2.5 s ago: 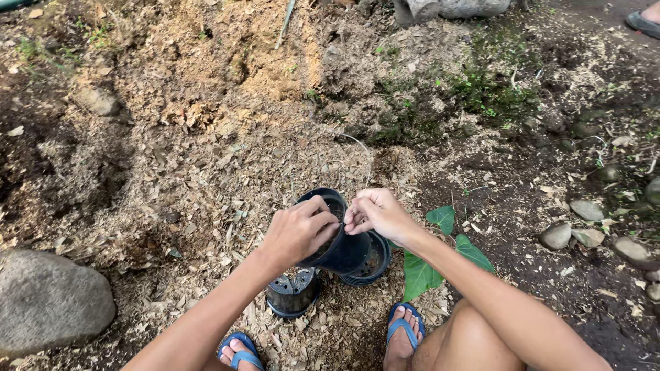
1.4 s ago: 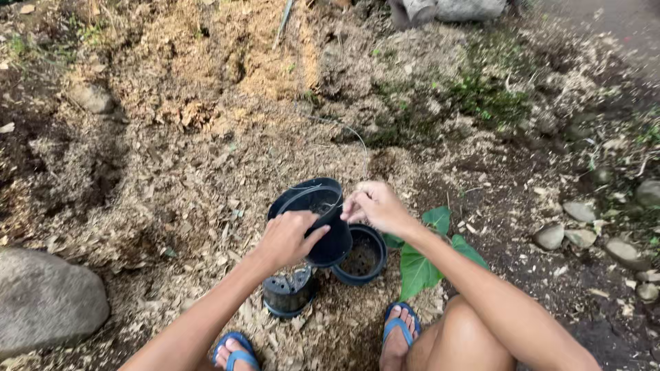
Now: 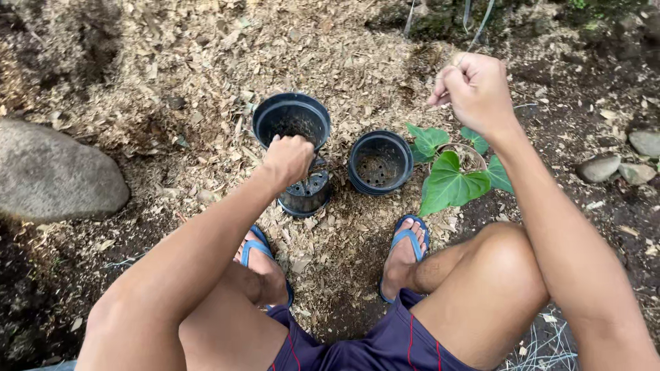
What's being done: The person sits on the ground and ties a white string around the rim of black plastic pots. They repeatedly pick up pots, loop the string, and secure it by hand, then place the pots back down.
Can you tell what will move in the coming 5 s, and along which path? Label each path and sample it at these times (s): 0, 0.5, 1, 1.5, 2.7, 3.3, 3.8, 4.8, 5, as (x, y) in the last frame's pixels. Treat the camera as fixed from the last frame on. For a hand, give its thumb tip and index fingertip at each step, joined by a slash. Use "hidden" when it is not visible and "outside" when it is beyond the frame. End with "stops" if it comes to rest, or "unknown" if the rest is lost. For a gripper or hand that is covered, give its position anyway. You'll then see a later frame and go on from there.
black plastic pot: (291, 126) (376, 138) (367, 153) (359, 159) stops
thin wire pot hanger: (474, 31) (531, 31) (557, 33) outside hidden hidden hidden hidden hidden
black plastic pot: hidden hidden hidden hidden hidden (127, 343) (142, 345) (91, 304) (120, 287)
thin wire pot hanger: hidden hidden hidden hidden hidden (109, 294) (109, 294) (12, 286) (75, 206)
left hand: (309, 155)/(301, 157) (372, 173)/(371, 169) (362, 193)/(358, 173) (367, 165)/(365, 147) (94, 63)/(109, 100) (123, 350)/(97, 347) (120, 357)/(121, 355) (26, 347)/(42, 338) (107, 292)/(106, 291)
right hand: (453, 70)/(445, 89) (497, 68)/(482, 86) (517, 70)/(509, 92) outside (469, 165)/(472, 157) (364, 151)/(368, 148) (345, 137)/(342, 134) (346, 143)/(347, 139) (348, 142)/(349, 139)

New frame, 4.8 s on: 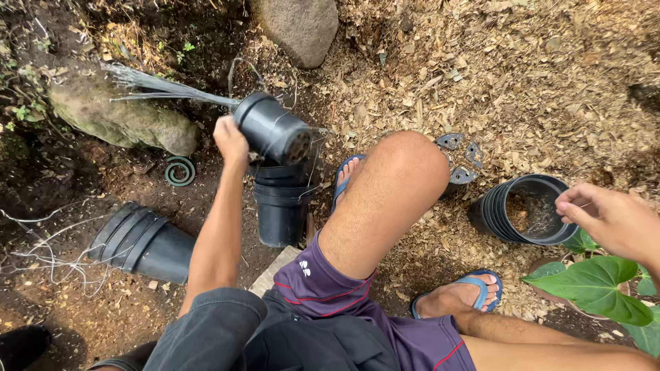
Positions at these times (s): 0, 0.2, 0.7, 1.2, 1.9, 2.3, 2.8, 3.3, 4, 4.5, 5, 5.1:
black plastic pot: (272, 128) (306, 138) (371, 6) (600, 164) (603, 197) outside outside outside (616, 175) (598, 188) (574, 210) (574, 211)
thin wire pot hanger: (253, 74) (335, 61) (488, 77) outside outside outside outside outside outside outside outside outside
left hand: (228, 116)/(237, 120) (299, 133)/(298, 132) outside outside (649, 185)/(641, 175) (646, 196)/(647, 186) (652, 180)/(659, 176) (618, 187)/(617, 181) (562, 197)/(558, 187) (561, 200)/(560, 195) (558, 201)/(549, 197) (559, 199)/(550, 198)
right hand: (563, 209)/(563, 207) (567, 211)/(566, 209) (578, 215)/(576, 211) outside (633, 205)/outside (637, 211)/outside outside (646, 213)/(644, 209) (602, 218)/(601, 207) (589, 215)/(598, 208) (582, 216)/(596, 212) (581, 217)/(598, 213)

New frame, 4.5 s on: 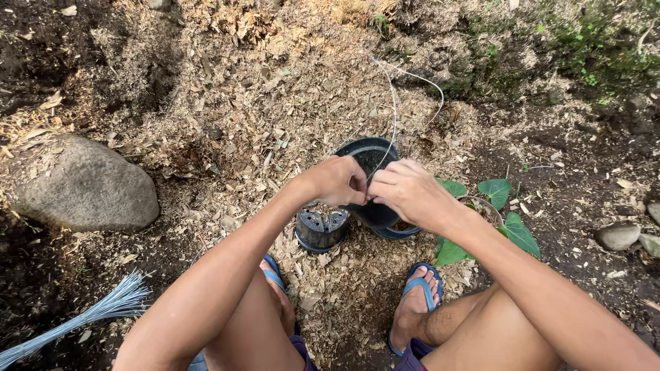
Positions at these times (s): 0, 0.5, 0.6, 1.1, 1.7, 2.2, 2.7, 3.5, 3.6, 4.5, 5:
black plastic pot: (371, 177) (372, 202) (373, 202) (381, 198) (390, 203) (385, 203) (397, 190) (388, 205) (391, 200) (380, 187) (359, 145)
thin wire pot hanger: (397, 95) (396, 104) (405, 102) (409, 98) (420, 93) (426, 102) (451, 98) (466, 112) (467, 105) (418, 91) (435, 81)
left hand: (362, 200)/(360, 195) (360, 202)/(356, 201) (360, 200)/(358, 201) (366, 200)/(366, 194) (382, 192)/(380, 189) (384, 178)/(382, 157) (388, 183)/(387, 173) (396, 189)/(391, 180) (397, 185)/(393, 176) (376, 165)/(371, 161) (381, 174)/(385, 163)
right hand: (376, 203)/(376, 196) (372, 208)/(376, 200) (372, 209)/(377, 200) (382, 202)/(382, 196) (399, 197)/(401, 189) (395, 199)/(399, 192) (407, 189)/(407, 182) (408, 164)/(407, 166) (415, 161)/(417, 163) (409, 150)/(414, 162) (400, 156)/(392, 179)

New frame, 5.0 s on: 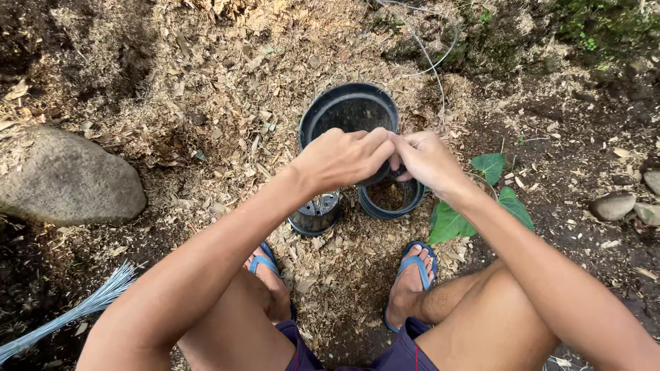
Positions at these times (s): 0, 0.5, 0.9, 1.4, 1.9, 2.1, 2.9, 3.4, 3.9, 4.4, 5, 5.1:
black plastic pot: (349, 126) (361, 88) (368, 76) (366, 75) (366, 64) (372, 59) (346, 116) (391, 170) (366, 100) (376, 104) (375, 185) (390, 181)
thin wire pot hanger: (428, 52) (455, 44) (466, 28) (463, 17) (388, 42) (400, 33) (454, 53) (449, 113) (476, 68) (515, 80) (460, 93) (464, 93)
left hand: (373, 155)/(377, 144) (377, 128)/(369, 125) (376, 121)/(367, 118) (368, 121)/(361, 124) (364, 107)/(363, 118) (366, 105)/(366, 114) (348, 137)/(342, 127) (381, 213)/(384, 207) (347, 150)/(351, 143) (337, 121)/(341, 118) (336, 148)/(332, 137) (353, 151)/(345, 142)
right hand: (393, 135)/(386, 160) (393, 126)/(386, 141) (392, 122)/(382, 140) (388, 120)/(377, 140) (385, 115)/(380, 129) (386, 113)/(384, 132) (408, 116)/(410, 136) (466, 82)/(460, 107) (432, 169)/(430, 171) (424, 134)/(417, 121) (388, 169)/(390, 161) (386, 165)/(393, 157)

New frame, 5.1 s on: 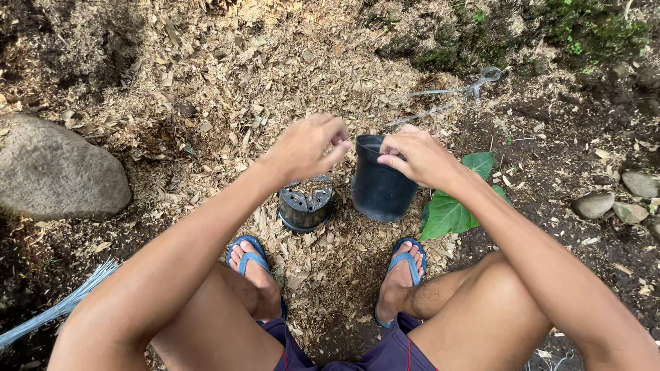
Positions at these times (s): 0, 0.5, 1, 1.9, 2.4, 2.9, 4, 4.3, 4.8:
black plastic pot: (384, 178) (355, 187) (352, 209) (355, 223) (377, 220) (379, 213) (355, 190) (355, 190) (352, 157)
thin wire pot hanger: (459, 93) (437, 85) (455, 83) hidden hidden (376, 103) (339, 95) (341, 87) (363, 58)
left hand: (348, 148)/(339, 138) (378, 142)/(369, 139) (387, 156)/(379, 151) (377, 184)/(372, 182) (376, 176)/(367, 185) (378, 157)/(370, 167) (362, 151)/(352, 153) (362, 147)/(355, 149) (370, 158)/(364, 145)
right hand: (380, 163)/(387, 155) (365, 167)/(370, 155) (384, 175)/(374, 164) (372, 198)/(379, 194) (376, 190)/(385, 181) (378, 174)/(383, 175) (367, 183)/(355, 174) (362, 165)/(365, 151) (374, 142)/(375, 141)

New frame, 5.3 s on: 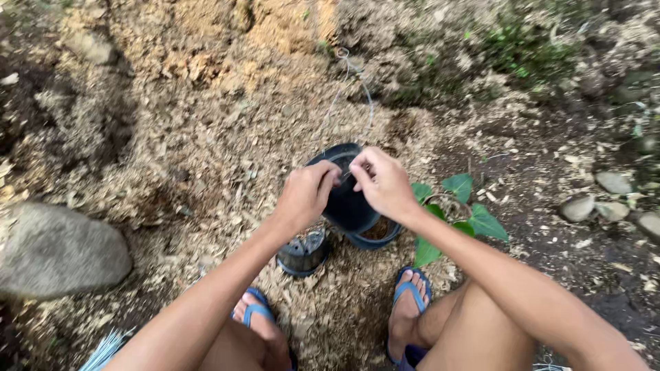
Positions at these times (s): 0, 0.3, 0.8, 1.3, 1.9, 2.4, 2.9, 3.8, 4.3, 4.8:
black plastic pot: (345, 193) (341, 201) (330, 196) (339, 186) (337, 195) (338, 210) (335, 205) (310, 139) (316, 192) (332, 188)
thin wire pot hanger: (353, 93) (341, 94) (355, 90) (376, 82) (391, 83) (372, 86) (393, 88) (432, 112) (406, 128) (423, 130)
left hand: (336, 176)/(337, 173) (338, 183)/(339, 183) (340, 178)/(342, 176) (352, 169)/(349, 157) (355, 173)/(346, 165) (348, 172)/(345, 168) (351, 177)/(345, 168) (342, 176)/(332, 172) (335, 163)/(327, 153) (344, 172)/(339, 163)
right hand: (352, 167)/(356, 170) (348, 174)/(351, 175) (353, 164)/(353, 165) (359, 156)/(360, 160) (366, 156)/(369, 159) (360, 163)/(362, 163) (364, 163)/(365, 166) (358, 163)/(360, 162) (350, 167)/(354, 167) (364, 176)/(367, 175)

